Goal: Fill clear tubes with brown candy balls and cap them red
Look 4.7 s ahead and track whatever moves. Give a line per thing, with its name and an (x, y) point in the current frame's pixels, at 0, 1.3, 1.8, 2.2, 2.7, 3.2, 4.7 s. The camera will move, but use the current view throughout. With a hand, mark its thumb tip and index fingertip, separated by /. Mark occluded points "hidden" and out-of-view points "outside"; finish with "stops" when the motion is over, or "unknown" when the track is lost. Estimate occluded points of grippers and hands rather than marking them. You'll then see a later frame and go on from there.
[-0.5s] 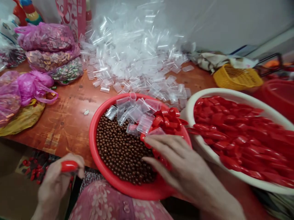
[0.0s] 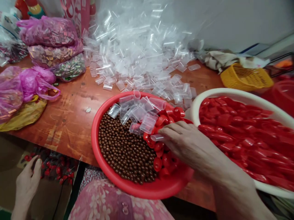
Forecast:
clear plastic tube: (157, 138) (130, 153) (125, 146) (120, 141) (128, 142) (117, 139) (126, 146)
left hand: (42, 161)/(41, 157) (109, 135)/(110, 125) (122, 136)/(115, 125) (112, 133)/(114, 123) (126, 147)/(131, 134) (121, 143)/(122, 134) (137, 151)/(135, 147)
right hand: (162, 137)/(159, 138) (128, 162)/(127, 152) (119, 148)/(118, 148) (115, 146)/(112, 137) (124, 151)/(117, 135) (124, 153)/(129, 157) (159, 158)/(154, 154)

